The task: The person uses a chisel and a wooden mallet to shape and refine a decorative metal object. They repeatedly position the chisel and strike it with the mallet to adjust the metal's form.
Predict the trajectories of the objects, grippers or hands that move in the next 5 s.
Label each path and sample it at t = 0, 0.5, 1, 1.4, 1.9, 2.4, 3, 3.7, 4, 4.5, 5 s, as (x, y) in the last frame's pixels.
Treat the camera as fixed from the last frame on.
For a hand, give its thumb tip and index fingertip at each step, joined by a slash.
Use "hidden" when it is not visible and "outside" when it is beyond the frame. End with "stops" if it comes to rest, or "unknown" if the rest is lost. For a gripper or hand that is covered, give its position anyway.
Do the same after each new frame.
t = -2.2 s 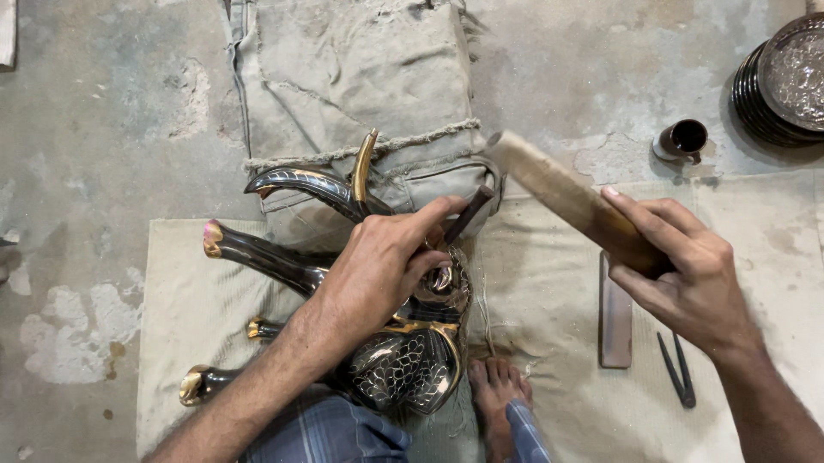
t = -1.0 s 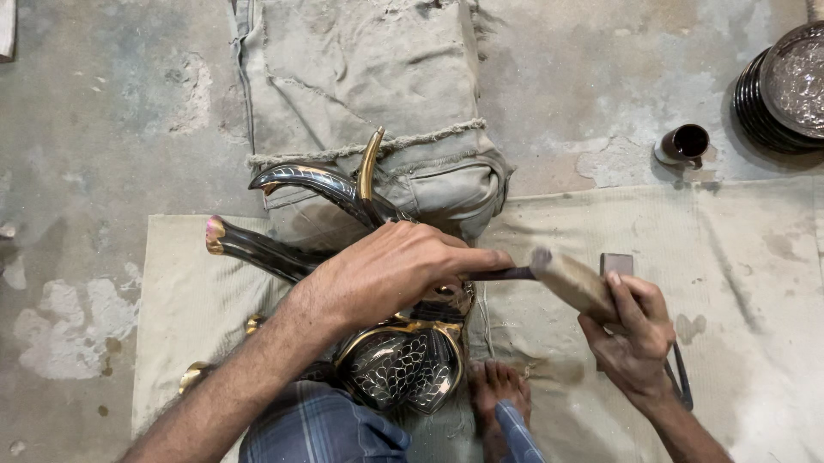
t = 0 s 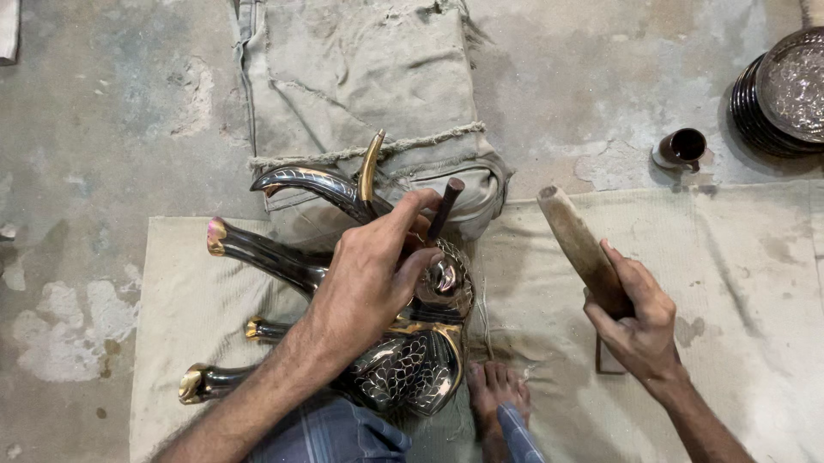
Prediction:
dark metal chisel: (439, 219) (438, 223) (433, 222) (449, 225) (498, 279) (499, 299) (466, 224) (462, 221) (461, 224) (468, 227) (476, 234)
wooden mallet stick: (587, 255) (600, 181) (588, 149) (610, 206) (585, 274) (642, 358) (584, 273) (581, 202) (571, 180) (583, 200) (567, 221)
left hand: (436, 255)/(435, 199) (435, 257)/(433, 193) (435, 253)/(428, 199) (444, 254)/(446, 198) (458, 290)/(514, 259) (467, 294)/(517, 283) (456, 264)/(465, 206) (451, 260)/(453, 202) (451, 266)/(458, 210) (453, 262)/(463, 204) (454, 270)/(473, 216)
right hand: (590, 301)/(607, 246) (621, 230)/(632, 167) (634, 199)/(615, 141) (636, 238)/(625, 173) (585, 320)/(605, 279) (585, 326)/(607, 316) (577, 325)/(598, 275) (626, 245)/(614, 171) (612, 244)/(605, 172) (626, 254)/(624, 178) (598, 273)/(601, 201)

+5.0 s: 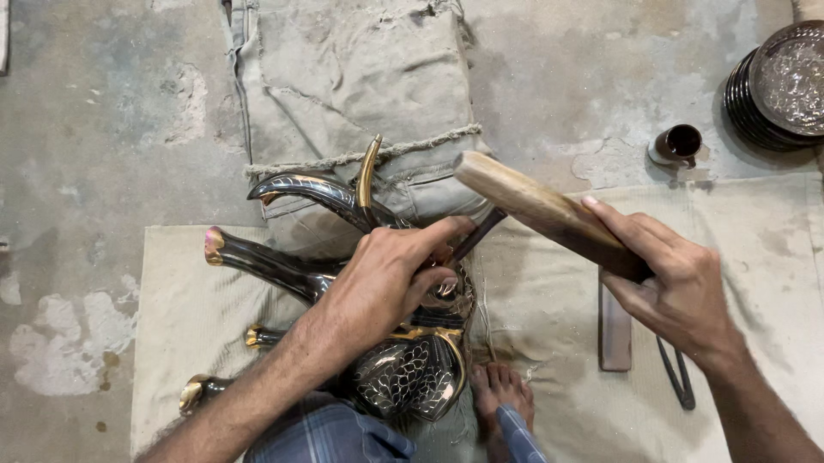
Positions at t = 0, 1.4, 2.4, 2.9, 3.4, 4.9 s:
dark metal chisel: (472, 238) (449, 223) (425, 224) (423, 223) (416, 223) (507, 292)
wooden mallet stick: (561, 220) (584, 247) (550, 133) (533, 150) (534, 154) (572, 267)
left hand: (451, 274)/(469, 219) (430, 272)/(434, 225) (429, 262)/(418, 205) (430, 260)/(415, 209) (431, 258)/(409, 223) (465, 304)/(512, 277)
right hand: (594, 271)/(595, 200) (579, 298)/(587, 248) (590, 208)/(574, 141) (607, 187)/(555, 119) (610, 176)/(549, 121) (550, 329)/(576, 288)

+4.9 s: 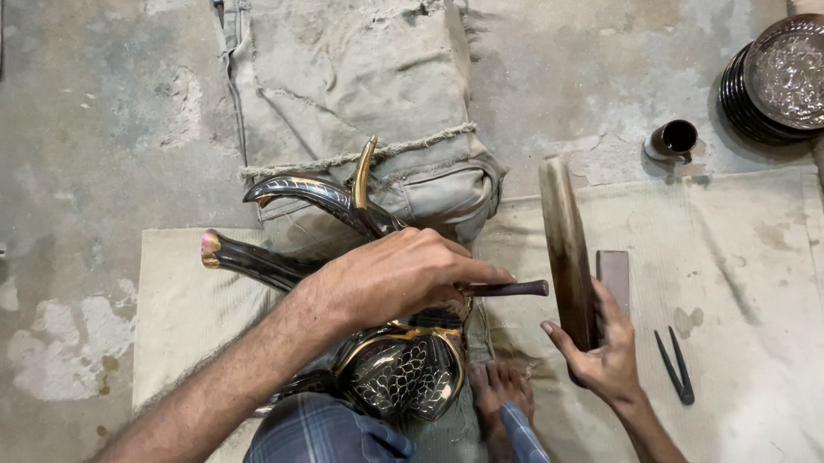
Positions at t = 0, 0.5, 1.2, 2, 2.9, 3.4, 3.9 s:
dark metal chisel: (502, 289) (501, 312) (471, 250) (461, 237) (483, 257) (496, 280) (507, 320)
wooden mallet stick: (569, 264) (616, 340) (565, 267) (563, 202) (569, 241) (617, 278) (653, 361)
left hand: (461, 302)/(507, 274) (455, 301)/(513, 297) (454, 284)/(469, 232) (446, 278)/(451, 221) (455, 289)/(478, 241) (442, 296)/(496, 267) (457, 305)/(513, 291)
right hand: (549, 326)/(573, 285) (555, 328)/(572, 319) (557, 317)/(570, 294) (603, 253)/(602, 186) (584, 291)/(595, 244) (562, 308)/(580, 286) (561, 315)/(591, 307)

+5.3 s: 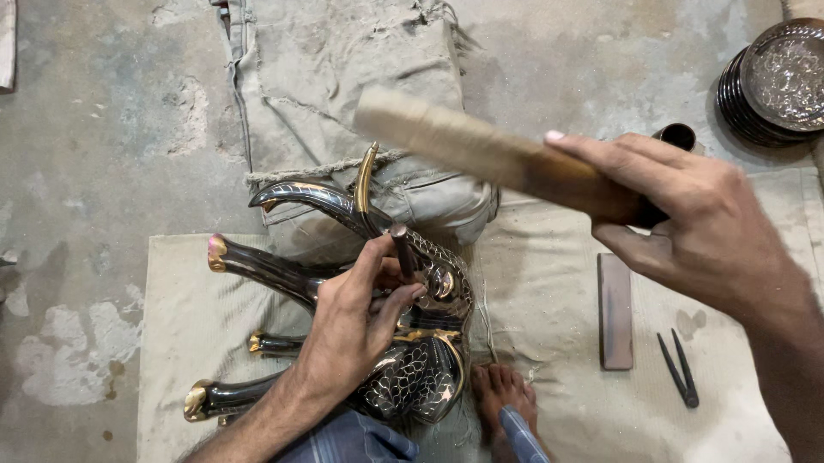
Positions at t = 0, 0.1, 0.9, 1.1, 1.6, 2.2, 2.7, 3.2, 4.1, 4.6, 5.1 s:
dark metal chisel: (406, 260) (405, 260) (407, 259) (407, 259) (431, 231) (498, 289) (504, 318) (501, 307) (466, 258) (466, 256) (474, 265)
wooden mallet stick: (521, 162) (507, 193) (501, 190) (503, 149) (622, 194) (600, 285) (584, 298) (577, 307) (564, 247) (598, 191) (611, 203)
left hand: (418, 288)/(404, 238) (419, 288)/(404, 246) (419, 290)/(402, 253) (420, 290)/(400, 257) (441, 276)/(425, 203) (465, 312)/(504, 277) (462, 319)/(512, 302) (448, 307)/(506, 295) (451, 292)/(459, 237) (451, 292)/(459, 237) (454, 297)/(468, 249)
right hand: (593, 222)/(562, 146) (593, 212)/(542, 155) (584, 212)/(533, 149) (589, 217)/(553, 155) (581, 289)/(614, 226) (553, 327)/(567, 321) (546, 336)/(557, 334) (543, 335)/(557, 329) (590, 302)/(595, 247) (614, 265)/(616, 206) (601, 282)/(609, 232)

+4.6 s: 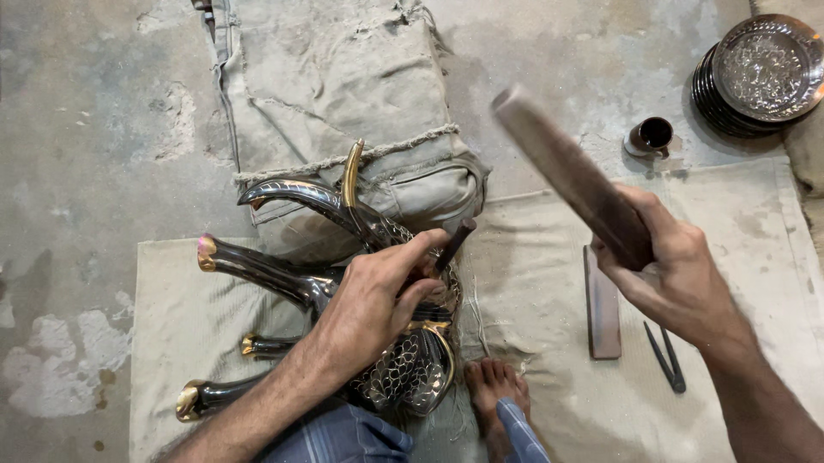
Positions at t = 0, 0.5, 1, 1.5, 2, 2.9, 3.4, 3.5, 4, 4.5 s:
dark metal chisel: (449, 251) (458, 260) (475, 272) (492, 306) (497, 302) (473, 272) (433, 262) (432, 263) (431, 264) (451, 264)
wooden mallet stick: (577, 183) (589, 194) (593, 231) (556, 307) (559, 277) (550, 275) (546, 225) (562, 205) (560, 196) (583, 227)
left hand: (436, 287)/(442, 232) (440, 292)/(452, 244) (442, 298)/(472, 253) (435, 306)/(495, 290) (453, 306)/(504, 284) (435, 291)/(467, 255) (433, 291)/(430, 242) (432, 292)/(427, 241) (430, 293)/(429, 241) (437, 298)/(448, 248)
right hand: (596, 255)/(594, 196) (585, 272)/(589, 222) (572, 288)/(585, 249) (553, 322)/(569, 305) (546, 329)/(578, 290) (570, 317)/(573, 279) (588, 274)/(582, 214) (595, 260)/(592, 193) (605, 243)/(593, 185) (613, 264)/(607, 205)

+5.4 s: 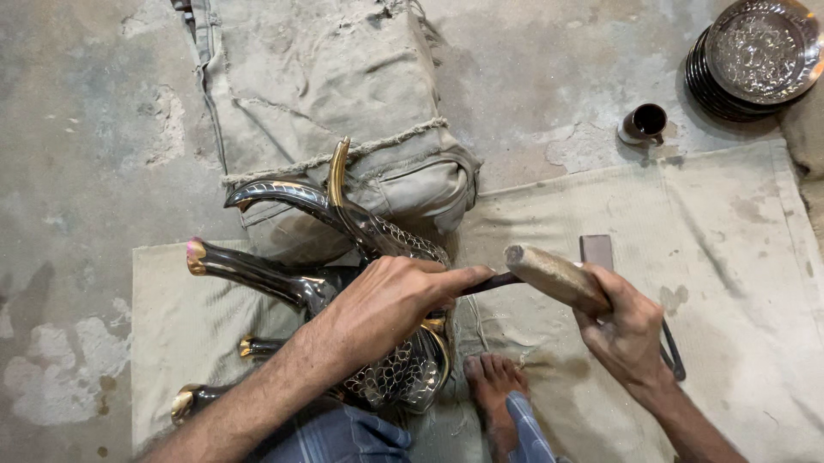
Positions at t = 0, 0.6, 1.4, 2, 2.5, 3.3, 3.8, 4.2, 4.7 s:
dark metal chisel: (484, 284) (486, 272) (487, 271) (444, 251) (443, 248) (458, 247) (470, 254) (487, 271) (498, 285)
wooden mallet stick: (563, 282) (551, 311) (590, 272) (574, 225) (586, 209) (580, 181) (590, 184) (621, 249) (583, 282)
left hand: (435, 303)/(482, 269) (452, 296)/(484, 256) (440, 293)/(481, 255) (446, 285)/(441, 234) (447, 285)/(437, 232) (451, 282)/(456, 230) (458, 283)/(470, 235) (458, 297)/(486, 252) (465, 304)/(509, 267)
right hand: (578, 299)/(590, 275) (557, 334)/(564, 298) (596, 293)/(611, 256) (597, 273)/(596, 215) (609, 237)/(583, 175) (615, 238)/(601, 175) (592, 259)/(594, 192) (598, 288)/(611, 241) (579, 326)/(597, 273)

